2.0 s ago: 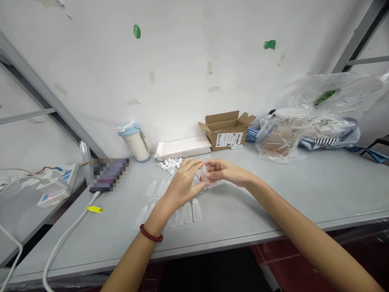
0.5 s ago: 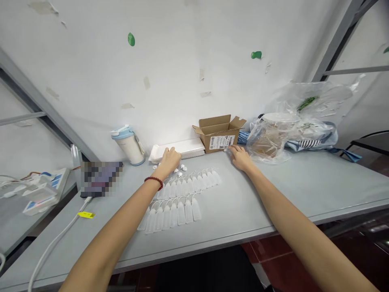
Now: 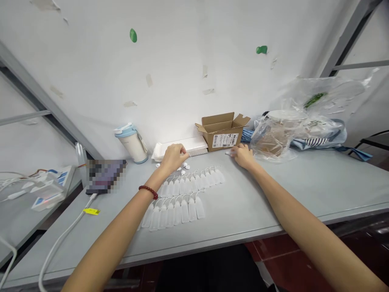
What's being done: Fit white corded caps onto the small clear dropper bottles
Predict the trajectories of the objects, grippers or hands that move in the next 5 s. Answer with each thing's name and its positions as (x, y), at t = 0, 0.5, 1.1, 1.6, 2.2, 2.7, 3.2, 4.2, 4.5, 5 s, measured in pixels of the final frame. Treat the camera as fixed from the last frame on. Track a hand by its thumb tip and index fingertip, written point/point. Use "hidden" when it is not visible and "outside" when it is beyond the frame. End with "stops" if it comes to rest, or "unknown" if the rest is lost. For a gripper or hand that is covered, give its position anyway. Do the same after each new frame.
small clear dropper bottle: (231, 152) (197, 161) (197, 168) (195, 168) (192, 157) (199, 162) (197, 166) stops
left hand: (186, 154)/(186, 156) (194, 158)/(193, 157) (193, 162)/(195, 163) (194, 164)/(197, 164) (179, 162)/(180, 164) (182, 175)/(185, 182) (180, 172)/(185, 170) (191, 169)/(189, 166) (191, 165)/(191, 169) (195, 170)/(195, 169)
right hand: (233, 154)/(231, 151) (199, 165)/(195, 159) (199, 171)/(193, 164) (198, 170)/(192, 163) (195, 160)/(190, 155) (199, 165)/(194, 160) (198, 168)/(193, 164) (196, 169)/(190, 166) (196, 167)/(188, 165) (196, 161)/(197, 163)

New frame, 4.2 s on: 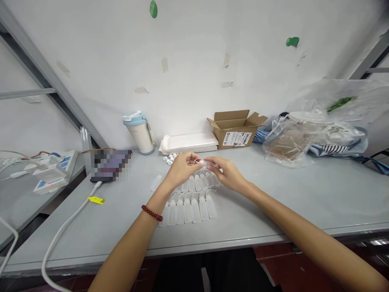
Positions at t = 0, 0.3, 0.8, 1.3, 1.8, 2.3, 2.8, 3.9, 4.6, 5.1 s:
small clear dropper bottle: (208, 164) (208, 163) (210, 163) (211, 160) (212, 160) (212, 161) (213, 158) (227, 155) stops
small clear dropper bottle: (228, 179) (228, 179) (228, 179) (228, 179) (228, 179) (228, 179) (228, 179) (228, 179) (237, 178) (231, 153)
small white cap: (202, 162) (202, 163) (206, 166) (206, 162) (207, 162) (206, 163) (205, 159) (222, 155) stops
small white cap: hidden hidden hidden hidden hidden hidden hidden hidden (181, 166) (194, 159)
left hand: (204, 165)/(201, 162) (206, 161)/(204, 165) (210, 166)/(208, 165) (208, 157)/(208, 168) (210, 160)/(210, 169) (210, 164)/(208, 166) (208, 154)/(207, 170) (175, 162)/(177, 160) (182, 167)/(183, 168) (196, 160)/(193, 163)
right hand: (209, 166)/(202, 162) (210, 164)/(202, 161) (211, 157)/(211, 159) (216, 152)/(214, 158) (216, 152)/(214, 160) (216, 153)/(213, 161) (212, 159)/(209, 157) (229, 156)/(225, 156) (229, 170)/(233, 173) (225, 156)/(227, 156)

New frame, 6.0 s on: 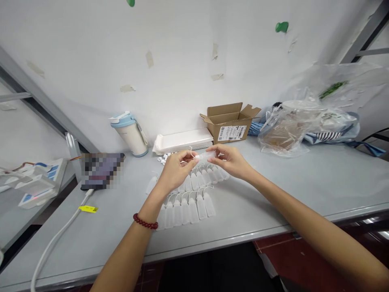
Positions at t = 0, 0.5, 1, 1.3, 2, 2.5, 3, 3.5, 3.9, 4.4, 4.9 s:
small clear dropper bottle: (205, 156) (207, 156) (208, 157) (208, 159) (208, 160) (208, 159) (219, 144) (225, 153) (225, 151) (223, 148) (223, 148)
small white cap: (197, 157) (200, 158) (201, 158) (203, 162) (201, 164) (202, 163) (213, 145) (219, 154) (219, 152) (216, 148) (216, 148)
left hand: (199, 159)/(200, 159) (202, 158)/(202, 160) (204, 160)/(203, 162) (205, 158)/(204, 169) (203, 157)/(203, 170) (206, 162)/(204, 169) (183, 157)/(185, 157) (182, 166)/(188, 169) (183, 169)/(182, 175) (186, 166)/(187, 172) (189, 156)/(189, 156)
right hand: (208, 159)/(205, 154) (210, 149)/(214, 162) (211, 148)/(210, 156) (212, 149)/(209, 156) (209, 152)/(207, 156) (210, 151)/(213, 160) (221, 141)/(222, 144) (226, 151)/(227, 154) (226, 152)/(227, 148) (225, 150)/(223, 151) (224, 167)/(231, 171)

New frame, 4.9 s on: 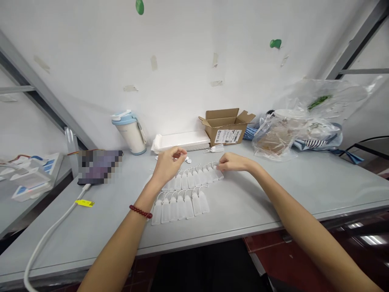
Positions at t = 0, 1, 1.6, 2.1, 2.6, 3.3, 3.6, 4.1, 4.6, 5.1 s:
small clear dropper bottle: (219, 173) (203, 161) stops
small white cap: (184, 153) (195, 159) (194, 158) (195, 160) (195, 160) (195, 161) (194, 158) (197, 161) stops
left hand: (186, 156)/(187, 156) (198, 158)/(196, 160) (197, 155)/(194, 159) (197, 160)/(198, 158) (196, 156)/(191, 149) (198, 155)/(197, 168) (198, 160)/(200, 161) (199, 158)/(197, 166) (198, 156)/(197, 169) (199, 159)/(198, 171)
right hand: (219, 168)/(225, 172) (201, 165)/(208, 163) (200, 165)/(205, 162) (199, 165)/(207, 162) (202, 163)/(204, 160) (203, 161)/(205, 159) (203, 162)/(205, 159) (203, 163)/(204, 160) (202, 162)/(204, 160) (203, 159)/(203, 162)

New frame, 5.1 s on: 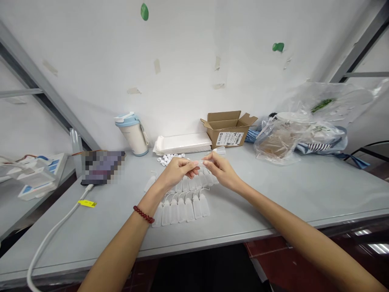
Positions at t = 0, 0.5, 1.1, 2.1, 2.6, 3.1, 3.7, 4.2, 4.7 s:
small clear dropper bottle: (204, 164) (215, 152) (221, 156) (221, 155) stops
small clear dropper bottle: hidden (214, 176) (214, 176) (214, 176) (215, 176) (213, 164) (202, 163) (199, 165) (203, 163)
small white cap: (198, 165) (210, 151) (216, 157) stops
small white cap: hidden hidden hidden hidden hidden (187, 164) (193, 163) (194, 162) (196, 163)
left hand: (200, 161)/(199, 173) (177, 160)/(179, 169) (171, 168)/(180, 167) (169, 170)/(179, 167) (174, 161)/(181, 161) (190, 166)/(186, 164) (196, 164)/(193, 161) (196, 163)/(198, 161) (198, 163)/(200, 165)
right hand: (204, 161)/(205, 164) (215, 151)/(215, 153) (223, 159)/(222, 156) (219, 158)/(218, 159) (215, 176)/(224, 181) (214, 169)/(220, 173) (201, 166)/(205, 163) (201, 167)/(201, 171) (206, 155)/(205, 162)

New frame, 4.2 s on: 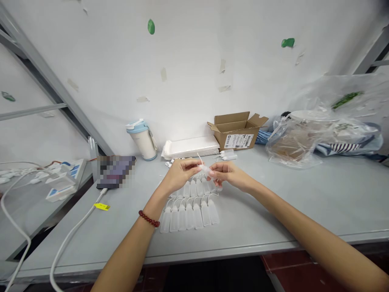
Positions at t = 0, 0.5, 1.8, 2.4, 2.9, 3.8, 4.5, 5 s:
small clear dropper bottle: (207, 170) (211, 168) (216, 168) (212, 169) stops
left hand: (203, 168)/(205, 166) (205, 168)/(207, 171) (211, 169)/(210, 179) (209, 168)/(206, 178) (210, 168)/(207, 179) (208, 168)/(204, 180) (210, 167)/(208, 178) (208, 171)/(206, 180)
right hand: (209, 173)/(209, 177) (214, 160)/(212, 167) (216, 155)/(216, 165) (212, 163)/(213, 169) (213, 161)/(220, 173) (210, 170)/(211, 177) (211, 167)/(215, 174) (211, 167)/(224, 175)

